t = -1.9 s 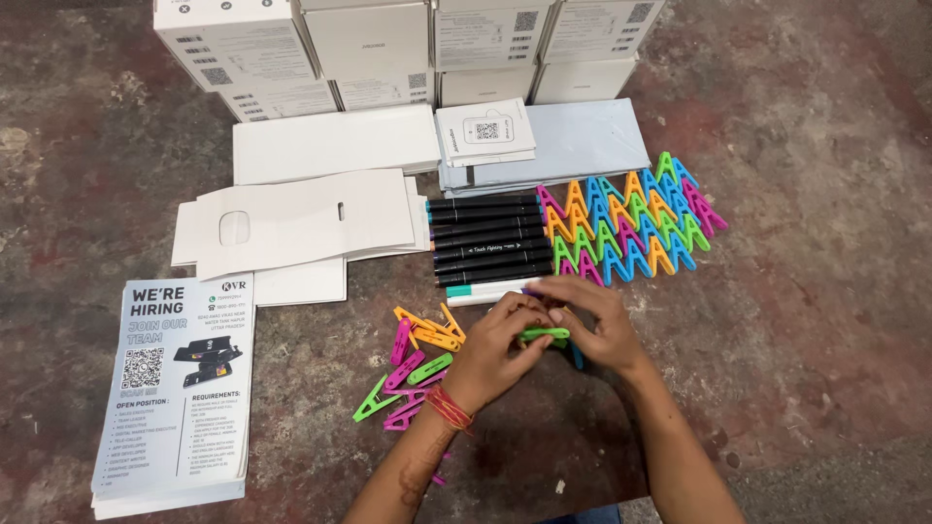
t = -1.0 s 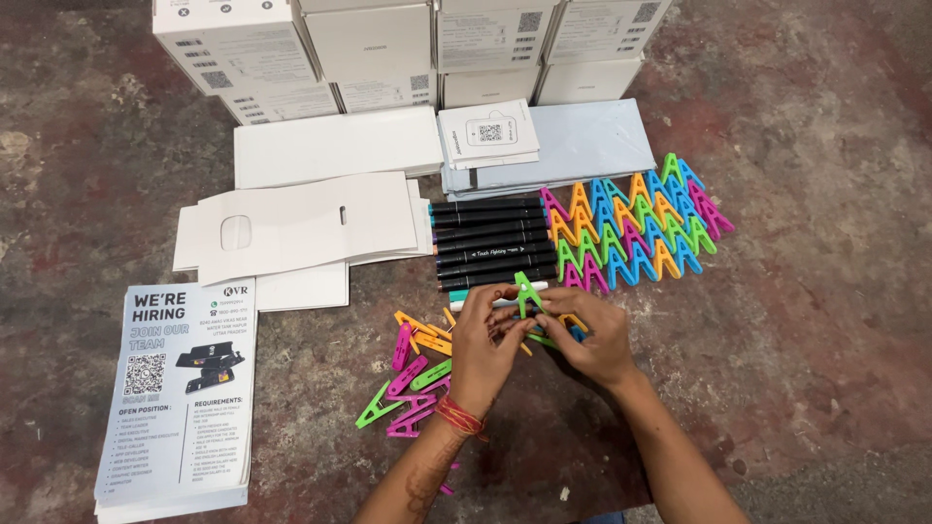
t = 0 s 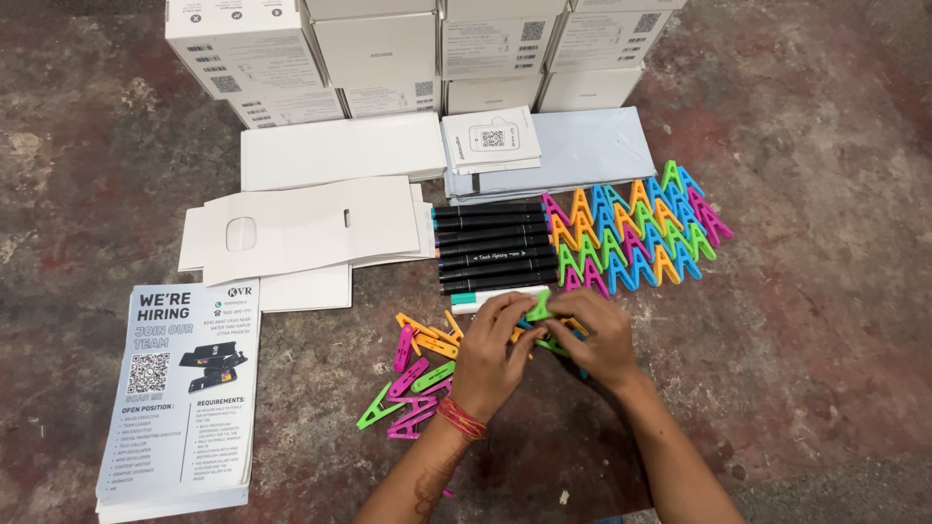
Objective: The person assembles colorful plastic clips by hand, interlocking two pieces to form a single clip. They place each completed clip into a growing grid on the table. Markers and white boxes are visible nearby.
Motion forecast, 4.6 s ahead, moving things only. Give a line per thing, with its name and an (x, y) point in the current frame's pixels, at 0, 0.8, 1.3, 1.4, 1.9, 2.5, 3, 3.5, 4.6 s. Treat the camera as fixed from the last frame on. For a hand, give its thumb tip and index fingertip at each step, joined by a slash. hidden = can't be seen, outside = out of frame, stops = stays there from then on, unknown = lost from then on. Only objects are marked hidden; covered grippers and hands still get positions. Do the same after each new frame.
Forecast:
green plastic clip: (539, 307) (524, 314) (537, 311) (538, 309) (552, 306) (684, 249) (732, 253) (754, 269) (704, 262)
left hand: (538, 332)/(528, 302) (523, 321)/(509, 284) (544, 331)/(531, 295) (541, 330)/(531, 292) (517, 338)/(540, 283) (551, 350)/(560, 315) (557, 357)/(559, 337) (551, 352)/(560, 335) (539, 362)/(559, 339)
right hand: (545, 322)/(550, 308) (542, 325)/(548, 320) (543, 326)/(548, 312) (543, 325)/(549, 310) (550, 321)/(565, 308) (689, 264)/(692, 258) (743, 279)/(738, 265) (770, 296)/(762, 282) (732, 284)/(725, 270)

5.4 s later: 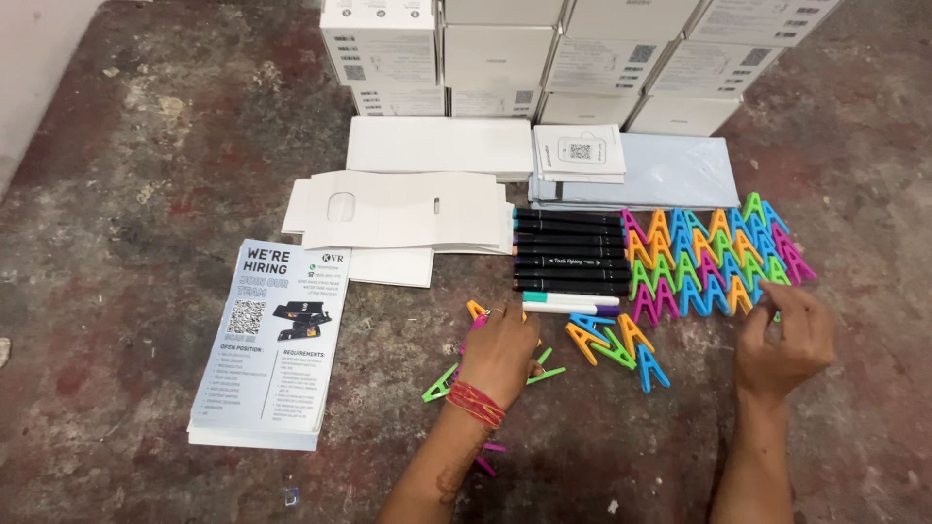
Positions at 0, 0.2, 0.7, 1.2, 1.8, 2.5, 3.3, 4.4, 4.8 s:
orange plastic clip: hidden hidden hidden (599, 321) (589, 316) (584, 309) (585, 312) (598, 309) (605, 314)
left hand: (533, 374)/(526, 340) (515, 364)/(511, 318) (518, 338)/(527, 325) (584, 330)/(594, 311) (595, 329)/(587, 310) (582, 314)/(577, 299) (588, 314)/(582, 302) (595, 324)/(583, 294) (599, 329)/(593, 301)
right hand: (776, 310)/(766, 292) (729, 292)/(720, 283) (601, 330)/(595, 317) (598, 331)/(606, 296) (593, 329)/(599, 308) (589, 331)/(610, 306) (604, 328)/(609, 305) (612, 319)/(621, 300) (614, 319)/(621, 301)

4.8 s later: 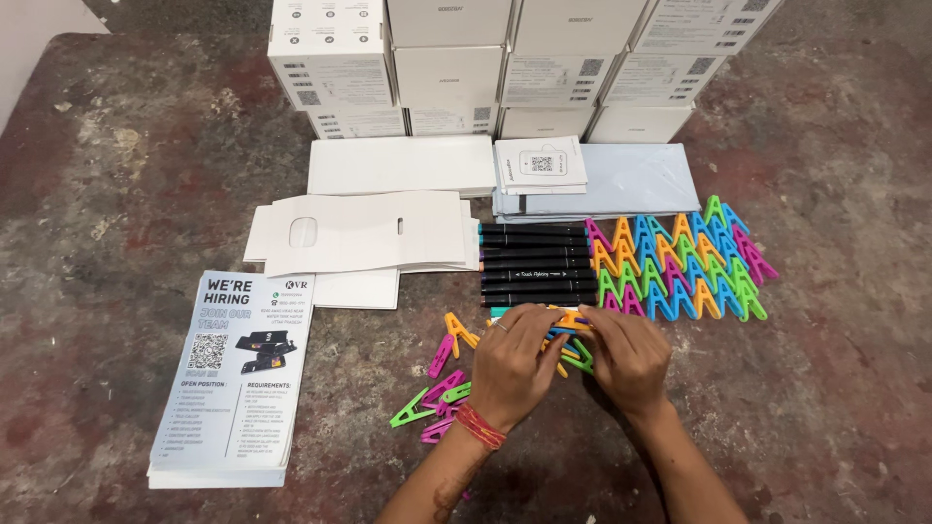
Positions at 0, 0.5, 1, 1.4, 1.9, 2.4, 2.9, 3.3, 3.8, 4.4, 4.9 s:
orange plastic clip: (572, 322) (578, 329) (575, 327) (577, 332) (576, 334) (569, 329) (581, 318) (762, 273) (815, 309) (812, 299) (818, 289)
left hand: (565, 338)/(556, 311) (568, 341)/(563, 319) (569, 343)/(568, 319) (572, 345)/(566, 325) (574, 349)/(565, 325) (564, 338)/(552, 318) (565, 341)/(555, 309) (565, 350)/(570, 324) (574, 356)/(581, 328) stops
right hand: (582, 326)/(587, 308) (578, 328)/(588, 302) (583, 328)/(591, 314) (599, 322)/(601, 312) (593, 326)/(595, 316) (579, 331)/(590, 315) (589, 319)/(600, 289) (747, 290)/(776, 271) (794, 322)/(828, 320) (805, 318)/(843, 314) (818, 312)/(831, 313)

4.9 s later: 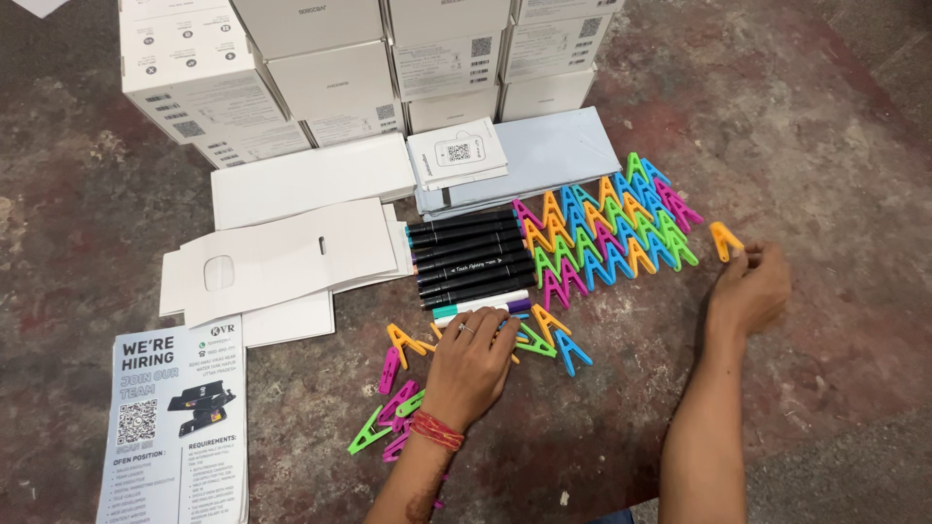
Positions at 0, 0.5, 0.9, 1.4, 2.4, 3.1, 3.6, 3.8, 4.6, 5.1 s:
orange plastic clip: (724, 240) (738, 240) (713, 243) (692, 235) (660, 252) stops
orange plastic clip: (403, 342) (403, 342) (403, 342) (403, 342) hidden (525, 321) (646, 250) (640, 253) (659, 255) (581, 317)
pink plastic clip: (389, 370) (389, 370) (389, 370) (389, 370) hidden (480, 358) (438, 306) (439, 313) (423, 360) (425, 358)
left hand: (508, 345)/(512, 319) (506, 344)/(511, 317) (504, 344)/(511, 318) (504, 344)/(511, 317) (408, 364)/(405, 330) (479, 340)/(471, 320) (413, 304)/(414, 292) (413, 308)/(410, 291) (387, 319)/(389, 310) (382, 318)/(384, 308)
right hand: (740, 254)/(751, 253) (731, 261)/(741, 247) (727, 263)/(729, 250) (704, 249)/(710, 235) (715, 248)/(712, 235) (529, 330)/(525, 308) (641, 247)/(659, 253) (633, 250)/(653, 258) (647, 254)/(651, 243) (589, 322)/(575, 306)

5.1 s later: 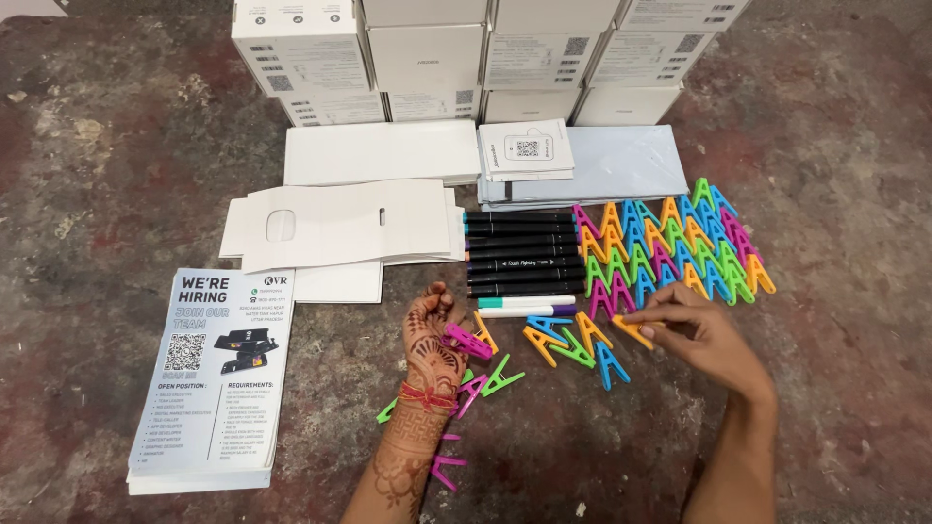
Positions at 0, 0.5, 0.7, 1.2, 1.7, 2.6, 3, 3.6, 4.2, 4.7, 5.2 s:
orange plastic clip: (632, 329) (622, 334) (612, 331) (609, 325) (605, 322) hidden hidden hidden (605, 325) stops
pink plastic clip: (467, 342) (480, 353) (486, 355) (502, 360) (506, 359) hidden hidden hidden (498, 359) (500, 355) (546, 330)
orange plastic clip: (591, 332) (591, 332) (591, 332) (591, 332) (574, 335) (580, 339) (587, 350) (611, 321) (637, 328) (627, 319) (627, 322)
left hand: (436, 296)/(440, 287) (472, 296)/(476, 287) (581, 361)/(581, 332) (596, 379)/(577, 352) (574, 372)/(588, 352) (563, 342)/(559, 331) (573, 355)/(562, 354) (554, 328)/(549, 328) (479, 290)/(494, 297) (471, 286)/(488, 290) (537, 319)/(541, 297)
right hand: (643, 335)/(630, 316) (639, 333)/(649, 332) (630, 337)/(639, 334) (623, 336)/(634, 333) (613, 340)/(625, 337) (586, 343)/(574, 314) (598, 349)/(591, 332) (621, 319)/(619, 304) (656, 336)/(664, 329) (627, 320)/(638, 313) (549, 344)/(553, 320)

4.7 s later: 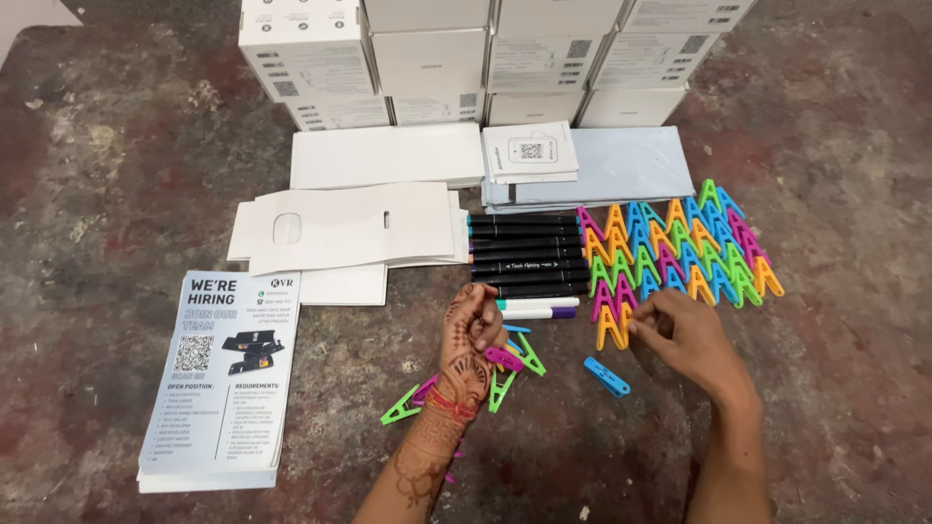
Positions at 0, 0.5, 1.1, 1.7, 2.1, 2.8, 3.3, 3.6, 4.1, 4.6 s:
pink plastic clip: (502, 358) (548, 334) (571, 334) (658, 289) (693, 313) (648, 321) stops
blue plastic clip: (607, 376) (607, 376) (607, 376) (607, 376) (607, 376) (612, 383) (617, 386) (605, 352) (641, 307) (681, 324)
left hand: (474, 289)/(491, 293) (539, 322)/(543, 300) (560, 336)/(563, 311) (580, 356)/(580, 328) (575, 392)/(583, 388) (580, 386)/(604, 369) (578, 383)/(587, 377) (568, 360)/(578, 346) (565, 348)/(571, 328) (559, 357)/(577, 336)
right hand: (631, 324)/(641, 317) (551, 348)/(555, 324) (579, 338)/(578, 323) (679, 293)/(683, 283) (721, 320)/(721, 314) (664, 342)/(668, 335) (661, 334)/(668, 328) (616, 347)/(608, 321) (632, 319)/(643, 295) (674, 335)/(699, 325)

